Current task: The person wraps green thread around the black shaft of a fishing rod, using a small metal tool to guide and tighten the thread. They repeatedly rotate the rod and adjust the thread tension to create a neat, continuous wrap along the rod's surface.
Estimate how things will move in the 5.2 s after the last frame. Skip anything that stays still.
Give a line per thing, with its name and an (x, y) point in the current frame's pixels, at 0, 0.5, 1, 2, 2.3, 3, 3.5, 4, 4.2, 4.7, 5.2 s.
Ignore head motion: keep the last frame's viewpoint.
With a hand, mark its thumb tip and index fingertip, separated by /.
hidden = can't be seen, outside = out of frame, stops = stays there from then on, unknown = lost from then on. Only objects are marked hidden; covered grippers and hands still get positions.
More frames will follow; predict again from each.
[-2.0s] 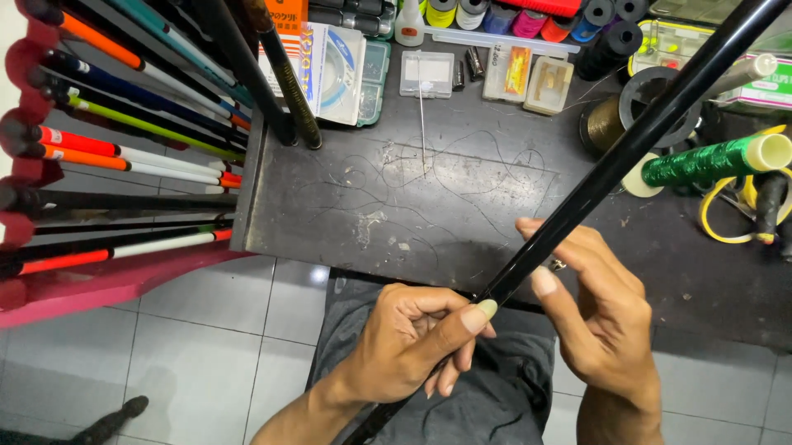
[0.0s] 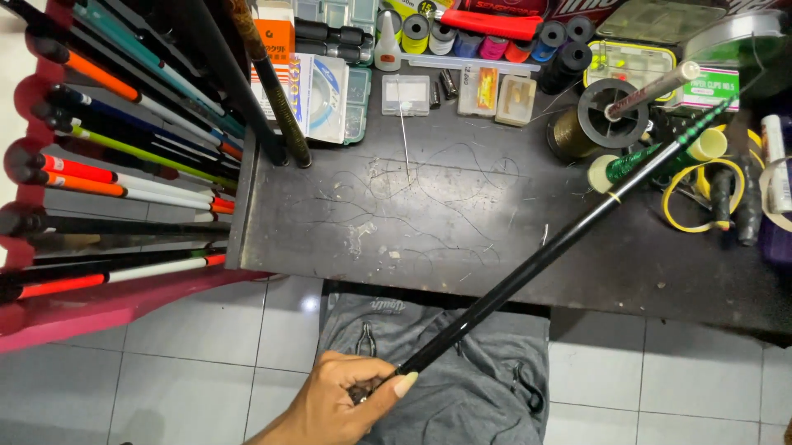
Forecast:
black fishing rod: (544, 257) (592, 292) (462, 172) (522, 168) (510, 171) (510, 174) (521, 178) (518, 180) (521, 176) (522, 171) (529, 173)
thin wrapping thread: hidden hidden hidden (475, 278) (475, 284) (476, 305) (489, 298) (496, 299) (501, 299) (500, 289) (503, 291)
left hand: (410, 379)/(384, 404) (416, 416)/(401, 437) (393, 286)/(413, 328) (450, 274)/(461, 304) (444, 268)/(464, 299) (444, 273)/(463, 307) (448, 271)/(472, 314) (444, 270)/(480, 315) (450, 288)/(482, 299) (459, 300)/(434, 289) (467, 320)/(458, 282)

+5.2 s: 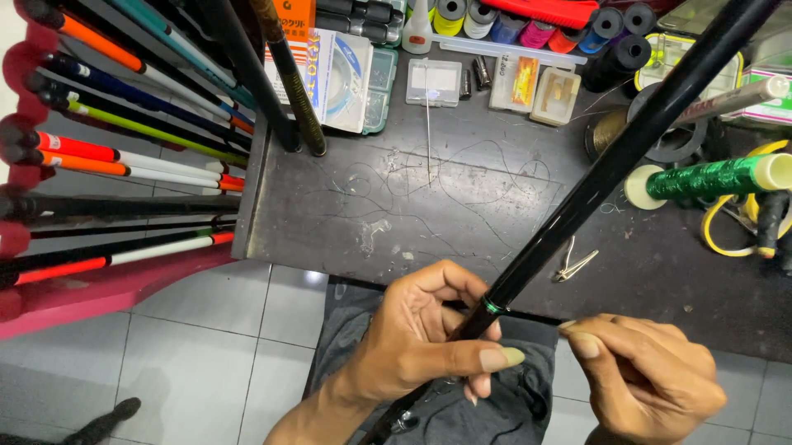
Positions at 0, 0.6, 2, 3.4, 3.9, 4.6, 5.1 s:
black fishing rod: (584, 198) (576, 200) (609, 219) (610, 213) (583, 199) (525, 187) (555, 191)
thin wrapping thread: (535, 319) (541, 331) (535, 337) (528, 328) hidden hidden hidden
left hand: (498, 356)/(488, 308) (494, 346)/(467, 311) (505, 367)/(482, 336) (500, 326)/(501, 313) (467, 321)/(474, 307) (450, 303)/(447, 282) (457, 313)/(461, 290)
right hand: (575, 325)/(572, 329) (595, 344)/(586, 346) (571, 341)/(571, 343) (559, 336)/(552, 331) (570, 305)/(484, 256) (616, 329)/(595, 326) (538, 407)/(483, 344)

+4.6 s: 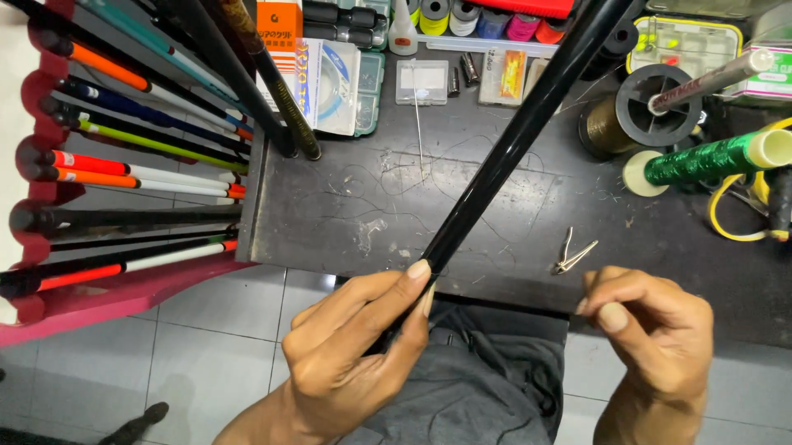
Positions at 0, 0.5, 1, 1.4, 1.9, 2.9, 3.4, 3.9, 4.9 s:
black fishing rod: (493, 173) (520, 174) (558, 186) (545, 180) (564, 190) (583, 180) (576, 170) (572, 175) (561, 183)
left hand: (427, 291)/(419, 269) (434, 301)/(431, 276) (448, 314)/(450, 296) (446, 307)/(448, 289) (444, 314)/(447, 304) (451, 302)/(468, 295) (454, 299)/(465, 289) (462, 301)/(469, 291) (467, 329)/(453, 290)
right hand: (605, 314)/(587, 314) (521, 394)/(472, 335) (474, 303)/(437, 277) (513, 309)/(494, 306) (470, 339)/(469, 346) (514, 284)/(420, 268) (525, 272)/(505, 275) (544, 286)/(529, 287) (578, 316)/(591, 256)

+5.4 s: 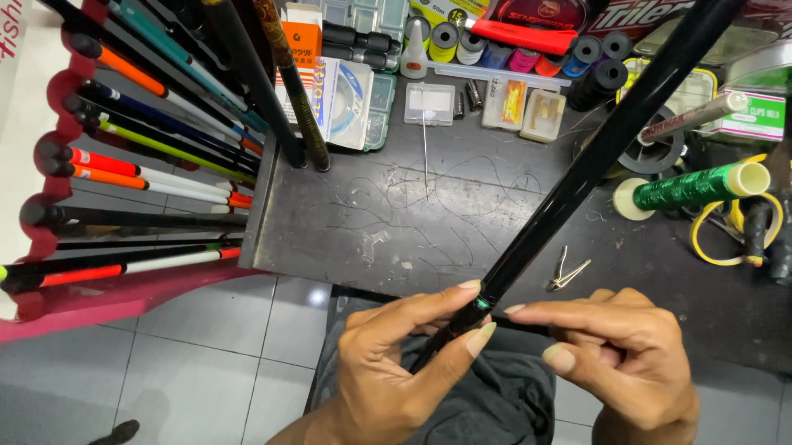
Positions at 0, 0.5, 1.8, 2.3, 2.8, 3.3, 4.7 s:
black fishing rod: (569, 194) (565, 193) (593, 206) (594, 205) (597, 206) (592, 202) (558, 186)
left hand: (486, 335)/(473, 289) (482, 334)/(463, 293) (489, 343)/(502, 331) (493, 354)/(481, 333) (506, 365)/(483, 320) (491, 343)/(492, 332) (493, 290)/(477, 305)
right hand: (541, 350)/(516, 310) (556, 340)/(527, 308) (554, 342)/(537, 281) (555, 338)/(533, 275) (555, 345)/(537, 280) (558, 338)/(534, 275) (572, 269)/(573, 279)

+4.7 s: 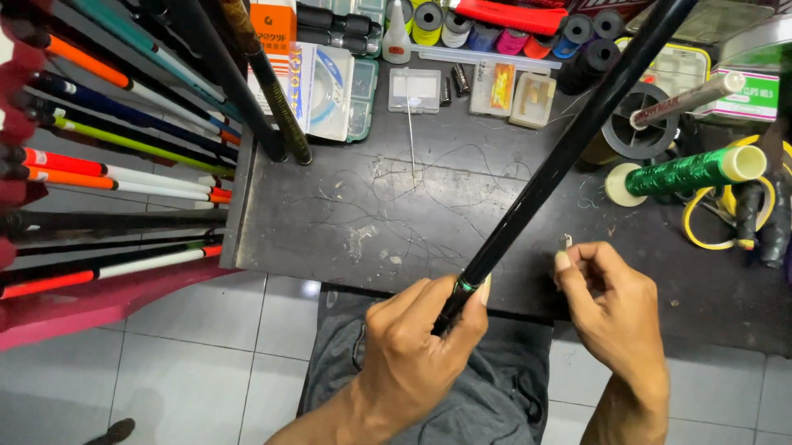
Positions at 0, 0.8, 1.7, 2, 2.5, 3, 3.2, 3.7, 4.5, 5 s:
black fishing rod: (547, 178) (565, 182) (562, 182) (563, 182) (562, 184) (562, 185) (559, 182) (525, 176) (512, 173) (492, 171)
metal nail clipper: (566, 255) (529, 322) (522, 326) (518, 327) (518, 326) (518, 325) (543, 324) (577, 256) (570, 253) (570, 253)
left hand: (481, 289)/(464, 306) (484, 300)/(466, 301) (481, 299)/(466, 307) (485, 302)/(465, 308) (481, 303)/(465, 307) (482, 301)/(463, 308) (481, 296)/(463, 311) (462, 294)/(455, 308) (460, 290)/(434, 333) (442, 288)/(447, 314)
right hand: (563, 260)/(563, 270) (524, 350)/(583, 331) (510, 364)/(583, 345) (508, 366)/(582, 348) (512, 366)/(579, 342) (519, 363)/(572, 347) (546, 345)/(600, 338) (562, 246)/(593, 232) (554, 323)/(545, 323) (605, 292)/(600, 286)

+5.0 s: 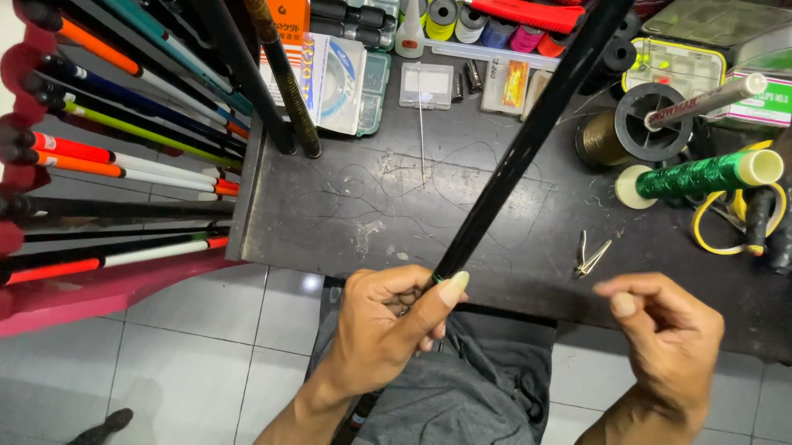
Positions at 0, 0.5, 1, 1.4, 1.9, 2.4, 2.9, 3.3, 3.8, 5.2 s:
black fishing rod: (511, 169) (435, 153) (589, 189) (574, 181) (600, 184) (584, 183) (563, 178) (566, 179) (584, 179) (584, 183)
thin wrapping thread: hidden hidden hidden hidden hidden hidden (554, 316) (560, 322) (565, 319) (563, 334)
left hand: (458, 286)/(460, 312) (411, 261)/(420, 289) (515, 302)/(475, 345) (499, 297)/(477, 328) (514, 307)/(477, 338) (509, 299)/(486, 323) (512, 339)/(492, 302) (499, 318)/(452, 299) (488, 311)/(505, 315) (494, 330)/(464, 312)

